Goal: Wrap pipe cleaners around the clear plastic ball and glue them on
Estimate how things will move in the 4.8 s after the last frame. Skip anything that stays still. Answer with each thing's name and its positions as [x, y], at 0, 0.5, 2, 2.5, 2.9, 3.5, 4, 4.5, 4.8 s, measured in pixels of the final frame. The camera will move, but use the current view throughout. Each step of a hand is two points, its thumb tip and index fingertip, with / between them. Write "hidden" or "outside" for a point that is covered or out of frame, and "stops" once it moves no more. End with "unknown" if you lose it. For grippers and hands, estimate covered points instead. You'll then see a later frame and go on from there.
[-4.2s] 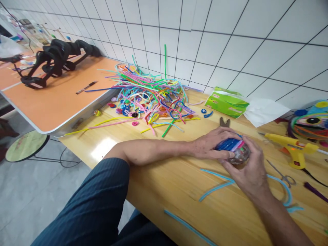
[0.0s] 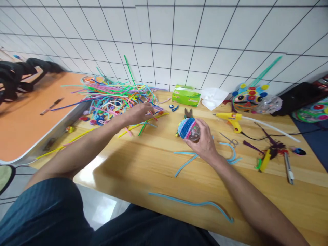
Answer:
long hot pink pipe cleaner: [155, 113] [153, 111] [179, 168] [182, 168] [168, 155] [174, 159] [185, 171] [189, 158] [189, 158]
long light blue pipe cleaner: [193, 204] [193, 204] [193, 204] [193, 204] [183, 223] [199, 156] hidden hidden hidden
left hand: [153, 114]/[153, 115] [157, 101]/[154, 105] [192, 144]/[185, 149] [193, 140]/[189, 143] [180, 128]/[176, 133] [179, 133]/[180, 138] [192, 144]/[185, 150] [190, 133]/[185, 138] [193, 134]/[186, 138]
right hand: [184, 138]/[194, 119] [183, 139]/[196, 118] [199, 135]/[197, 130] [197, 142]/[199, 138] [195, 224]/[196, 226] [210, 155]/[211, 154] [191, 138]/[192, 142] [198, 135]/[199, 133] [197, 135]/[198, 132]

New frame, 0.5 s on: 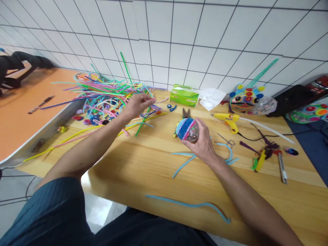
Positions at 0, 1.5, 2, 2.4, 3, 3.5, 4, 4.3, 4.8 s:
long hot pink pipe cleaner: [151, 111] [177, 170] [180, 169] [166, 156] [172, 160] [183, 173] [187, 159] [187, 160] [188, 162]
long light blue pipe cleaner: [191, 206] [191, 206] [191, 206] [180, 225] [198, 157] hidden hidden hidden hidden
left hand: [155, 101]/[152, 105] [191, 145]/[183, 151] [192, 141]/[187, 144] [178, 128]/[174, 134] [178, 134]/[178, 139] [191, 146]/[184, 151] [188, 134]/[183, 139] [192, 135]/[185, 139] [191, 141]/[187, 144]
right hand: [182, 140]/[195, 118] [198, 136]/[196, 131] [196, 143]/[197, 139] [193, 225]/[193, 227] [208, 156]/[209, 155] [190, 139]/[190, 143] [196, 136]/[198, 133] [196, 136]/[197, 133] [195, 136]/[194, 132]

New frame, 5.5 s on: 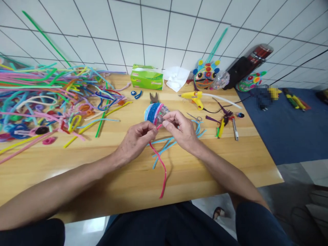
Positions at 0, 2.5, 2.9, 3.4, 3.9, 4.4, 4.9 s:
long hot pink pipe cleaner: [158, 156] [163, 148] [166, 142] [153, 135] [154, 138] stops
pliers with yellow and green handles: [154, 100] [161, 98] [161, 102] [170, 111] [168, 116] [169, 119] [169, 119]
left hand: [159, 131]/[155, 136] [159, 118]/[156, 125] [161, 114]/[159, 122] [152, 105]/[149, 115] [156, 110]/[155, 119] [155, 112]/[153, 122] [155, 113]/[152, 122]
right hand: [162, 122]/[163, 120] [162, 119]/[166, 111] [159, 128]/[160, 128] [167, 130]/[165, 123] [167, 131]/[164, 118] [169, 131]/[167, 123] [170, 131]/[167, 125]

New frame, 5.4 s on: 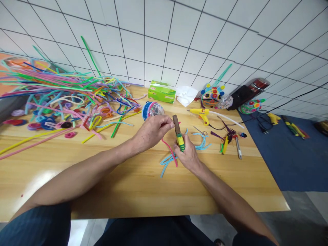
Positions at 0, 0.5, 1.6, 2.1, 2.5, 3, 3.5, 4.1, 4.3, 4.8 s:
long hot pink pipe cleaner: [169, 148] [169, 147] [168, 147] [168, 145] [169, 144] [170, 149] [171, 152] [170, 154] stops
pliers with yellow and green handles: [178, 132] [179, 132] [178, 127] [187, 119] [175, 123] [171, 121] stops
left hand: [172, 124]/[168, 131] [172, 125]/[169, 131] [171, 121]/[167, 128] [171, 116]/[164, 124] [176, 119]/[170, 124] [175, 126]/[172, 131] [177, 130]/[173, 134] stops
right hand: [175, 145]/[176, 141] [176, 145]/[176, 141] [178, 138]/[177, 135] [187, 132]/[184, 136] [172, 126]/[174, 128] [178, 122]/[178, 126] [182, 118]/[179, 123] [175, 124]/[177, 129] stops

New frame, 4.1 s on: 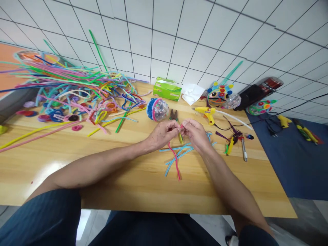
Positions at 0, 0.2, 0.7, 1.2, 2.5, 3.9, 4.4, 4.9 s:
long hot pink pipe cleaner: [174, 152] [173, 152] [174, 154] [175, 155] [182, 174] stops

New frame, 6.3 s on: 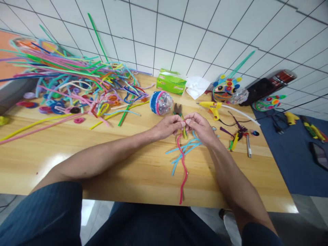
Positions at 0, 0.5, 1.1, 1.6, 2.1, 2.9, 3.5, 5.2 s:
clear plastic ball wrapped in blue and pink pipe cleaners: [161, 103] [161, 103] [175, 106] [183, 118] stops
small pink pipe cleaner piece: [184, 123] [195, 118] [191, 115] [195, 116] [186, 122] [184, 123] [198, 119] hidden
left hand: [186, 124]/[180, 127] [171, 104]/[165, 83] [175, 121]/[169, 94] [179, 129]/[181, 108] [181, 133]/[182, 110] [183, 128]/[183, 110] [181, 133]/[182, 109] [183, 134]/[184, 109]
right hand: [183, 122]/[185, 121] [193, 116]/[195, 117] [192, 116]/[193, 116] [195, 114]/[195, 115] [184, 120]/[185, 121] [184, 119]/[185, 121] [197, 118]/[198, 117] unknown

